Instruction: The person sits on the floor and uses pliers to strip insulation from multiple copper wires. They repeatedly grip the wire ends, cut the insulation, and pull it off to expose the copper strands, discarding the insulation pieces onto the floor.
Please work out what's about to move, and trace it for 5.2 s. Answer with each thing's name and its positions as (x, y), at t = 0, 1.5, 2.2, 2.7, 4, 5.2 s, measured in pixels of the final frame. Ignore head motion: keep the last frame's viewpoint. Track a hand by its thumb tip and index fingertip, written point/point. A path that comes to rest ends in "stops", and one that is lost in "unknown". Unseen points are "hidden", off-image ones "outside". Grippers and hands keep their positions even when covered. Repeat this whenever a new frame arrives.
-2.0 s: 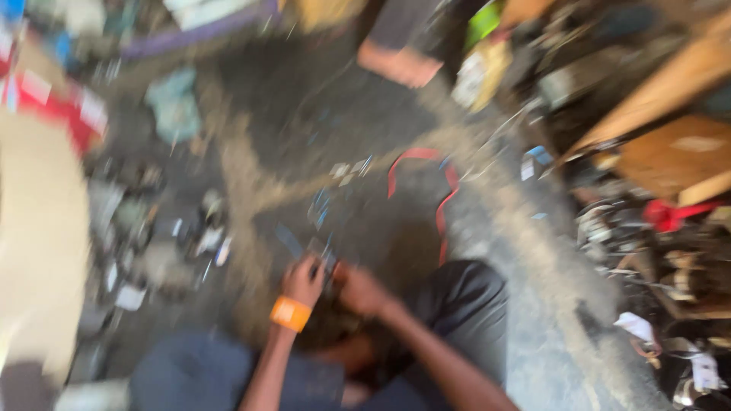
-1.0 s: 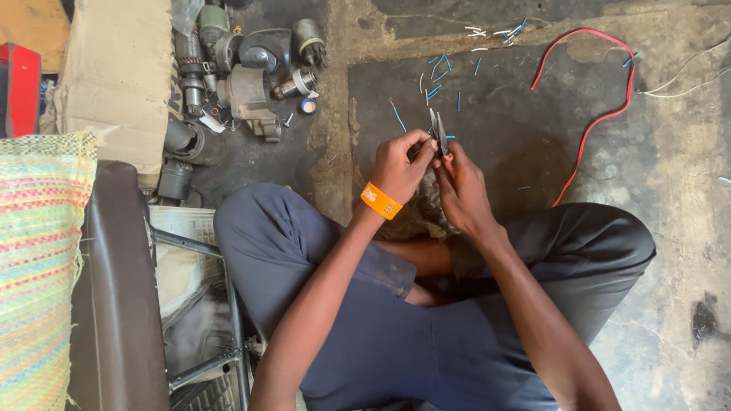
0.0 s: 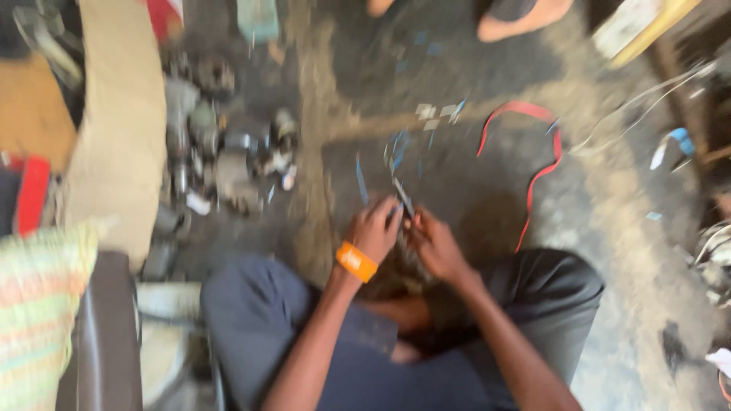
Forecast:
red-handled needle-nose pliers: (409, 209) (394, 216) (403, 211) (412, 204) (408, 219) (414, 217)
blue insulated copper wire: (371, 205) (386, 210) (392, 209) (393, 211) (390, 195) (402, 213)
left hand: (399, 208)/(396, 209) (389, 221)/(381, 211) (403, 217)/(393, 218) (409, 211)/(382, 224) (377, 203)/(367, 223) (397, 214)/(384, 233)
right hand: (406, 222)/(410, 226) (395, 235)/(391, 228) (399, 227)/(397, 218) (407, 220)/(405, 223) (407, 228)/(403, 235) (411, 230)/(409, 233)

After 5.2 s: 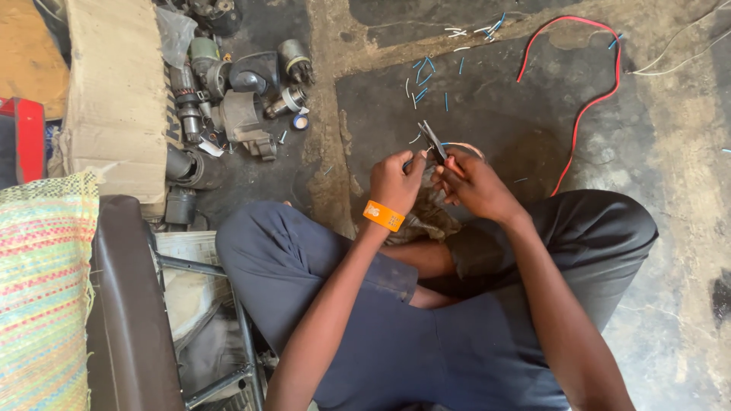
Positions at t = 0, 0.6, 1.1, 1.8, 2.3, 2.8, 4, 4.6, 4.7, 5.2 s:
red-handled needle-nose pliers: (442, 154) (447, 140) (473, 131) (510, 135) (496, 143) (470, 160) (447, 155) (471, 134) stops
blue insulated copper wire: (428, 150) (439, 145) (455, 156) (417, 270) (406, 130) (377, 127) (392, 122) (433, 144) (432, 145) (438, 154)
left hand: (423, 151)/(408, 172) (436, 154)/(425, 173) (451, 168)/(439, 186) (422, 292)/(413, 320) (394, 164)/(386, 184) (375, 146)/(370, 164) (387, 147)/(378, 170) (429, 181)/(412, 198) (428, 182)/(411, 198) (438, 190)/(415, 204)
right hand: (438, 168)/(435, 172) (443, 157)/(442, 153) (466, 142)/(464, 142) (517, 120)/(505, 124) (505, 127)/(495, 129) (487, 172)/(467, 155) (449, 151)/(444, 162) (466, 138)/(462, 144) stops

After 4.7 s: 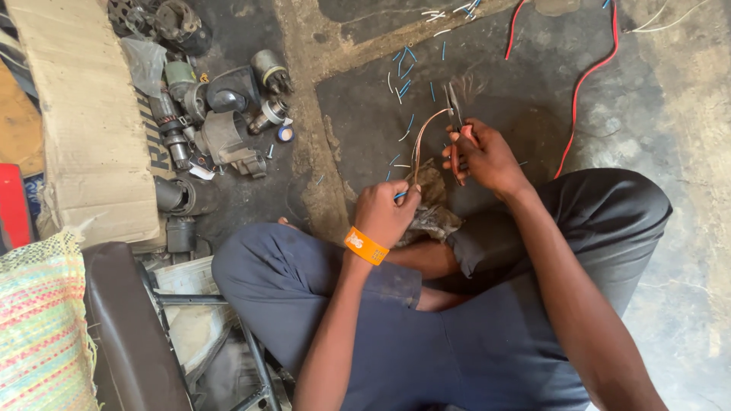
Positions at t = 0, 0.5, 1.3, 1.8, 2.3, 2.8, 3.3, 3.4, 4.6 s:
red-handled needle-nose pliers: (459, 127) (460, 122) (470, 120) (484, 115) (488, 114) (496, 110) (502, 102) (477, 123) (412, 176)
blue insulated copper wire: (418, 146) (426, 155) (450, 167) (460, 183) (458, 204) (458, 233) (397, 258) (379, 208) (375, 136)
left hand: (417, 187)/(402, 205) (428, 194)/(407, 211) (449, 205)/(437, 227) (456, 220)/(448, 237) (448, 254)/(444, 270) (445, 293)/(434, 323) (395, 302)/(381, 330) (382, 245)/(372, 260) (384, 167)/(386, 151)
right hand: (455, 133)/(451, 138) (454, 132)/(451, 134) (463, 130)/(467, 123) (476, 120)/(480, 120) (482, 121)/(484, 122) (491, 120)/(492, 122) (501, 106)/(493, 104) (479, 126)/(469, 122) (416, 188)/(413, 171)

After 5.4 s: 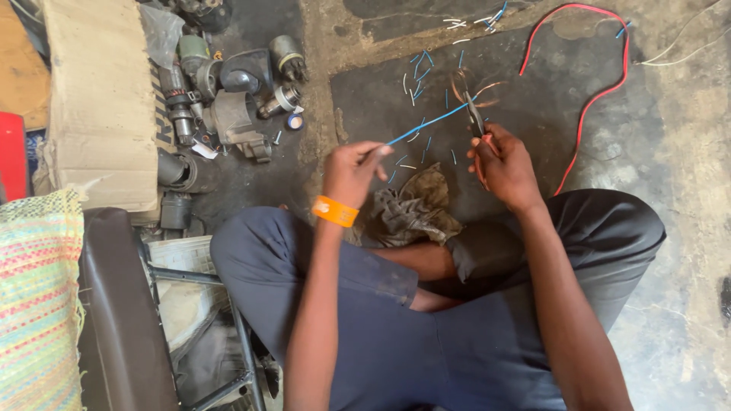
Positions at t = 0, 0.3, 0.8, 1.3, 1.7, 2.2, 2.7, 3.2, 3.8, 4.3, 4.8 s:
red-handled needle-nose pliers: (480, 131) (478, 134) (442, 153) (435, 159) (435, 160) (430, 154) (453, 163) (441, 171) (441, 161) stops
blue insulated copper wire: (457, 110) (461, 107) (420, 122) (413, 123) (429, 139) (441, 131) (452, 137) (444, 130) (451, 135) stops
left hand: (386, 147)/(390, 147) (294, 177)/(273, 160) (389, 242)/(365, 214) (413, 145)/(410, 143) (411, 143)/(413, 143) (417, 148)/(421, 155) (423, 155)/(429, 144) (417, 159)/(411, 158) (429, 159)/(428, 158) (433, 157)/(431, 156) (423, 152)/(436, 159)
right hand: (474, 137)/(470, 139) (473, 142)/(468, 142) (444, 159)/(437, 164) (433, 174)/(432, 179) (432, 176)/(427, 179) (426, 168)/(428, 163) (456, 188)/(457, 186) (440, 186)/(438, 174) (438, 179)/(441, 173) (441, 176)/(445, 170) (439, 176)/(438, 175)

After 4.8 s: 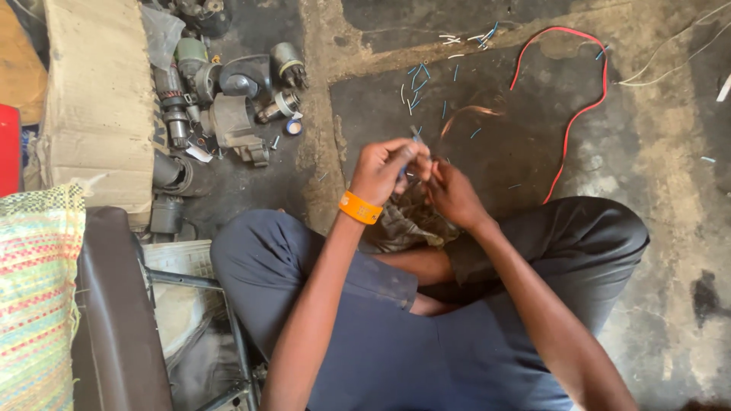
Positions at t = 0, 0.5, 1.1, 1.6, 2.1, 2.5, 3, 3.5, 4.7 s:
red-handled needle-nose pliers: (428, 163) (417, 174) (434, 160) (432, 155) (446, 143) (480, 127) (481, 125) (491, 122) hidden
blue insulated copper wire: (439, 139) (420, 134) (439, 136) (438, 123) (432, 142) (427, 154) (417, 195) (377, 255) (341, 156)
left hand: (411, 150)/(422, 157) (407, 157)/(410, 121) (432, 163)/(421, 157) (431, 159)/(409, 165) (425, 159)/(392, 172) (406, 183)/(383, 193) (397, 241)/(372, 256) (344, 298)/(326, 314) (354, 182)/(351, 169)
right hand: (425, 175)/(424, 174) (417, 174)/(414, 187) (436, 168)/(435, 175) (433, 168)/(435, 175) (442, 153)/(440, 155) (475, 135)/(473, 134) (474, 135)/(472, 132) (498, 123)/(488, 127) (411, 201)/(408, 186)

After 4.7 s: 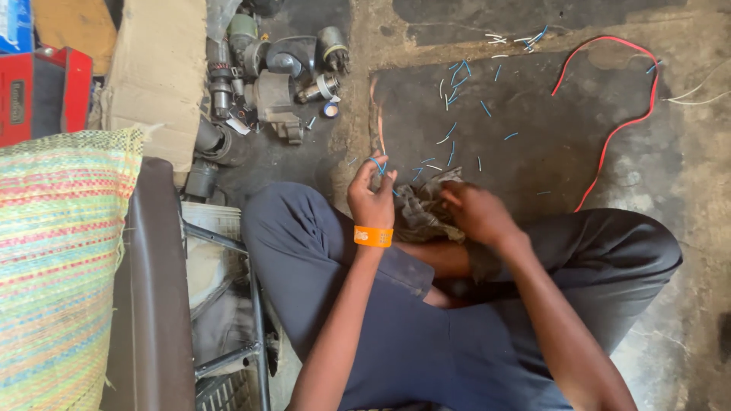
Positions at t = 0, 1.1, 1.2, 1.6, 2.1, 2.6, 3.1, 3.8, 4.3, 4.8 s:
red-handled needle-nose pliers: hidden hidden (426, 184) (426, 184) (426, 184) (426, 184) (426, 184) (426, 182) (441, 180) (473, 169)
blue insulated copper wire: (382, 146) (399, 164) (399, 164) (399, 164) (399, 164) (399, 164) (399, 164) (387, 140) (354, 79) (398, 89)
dirty grey rag: (425, 208) (445, 251) (469, 235) (464, 251) (414, 244) (420, 313) (440, 251) (393, 183) stops
left hand: (389, 174)/(389, 161) (444, 205)/(433, 192) (425, 178)/(450, 194) (427, 191)/(434, 172) (387, 196)/(388, 191) (409, 274)/(428, 236) (467, 367)/(476, 335) (366, 157)/(368, 156) (363, 99)/(354, 98) (392, 97)/(399, 98)
right hand: (443, 200)/(441, 185) (447, 227)/(434, 214) (432, 219)/(424, 210) (425, 232)/(426, 210) (435, 249)/(443, 211) (435, 299)/(415, 275) (455, 227)/(457, 225) (438, 195)/(439, 166) (451, 195)/(457, 174) (467, 166)/(468, 172)

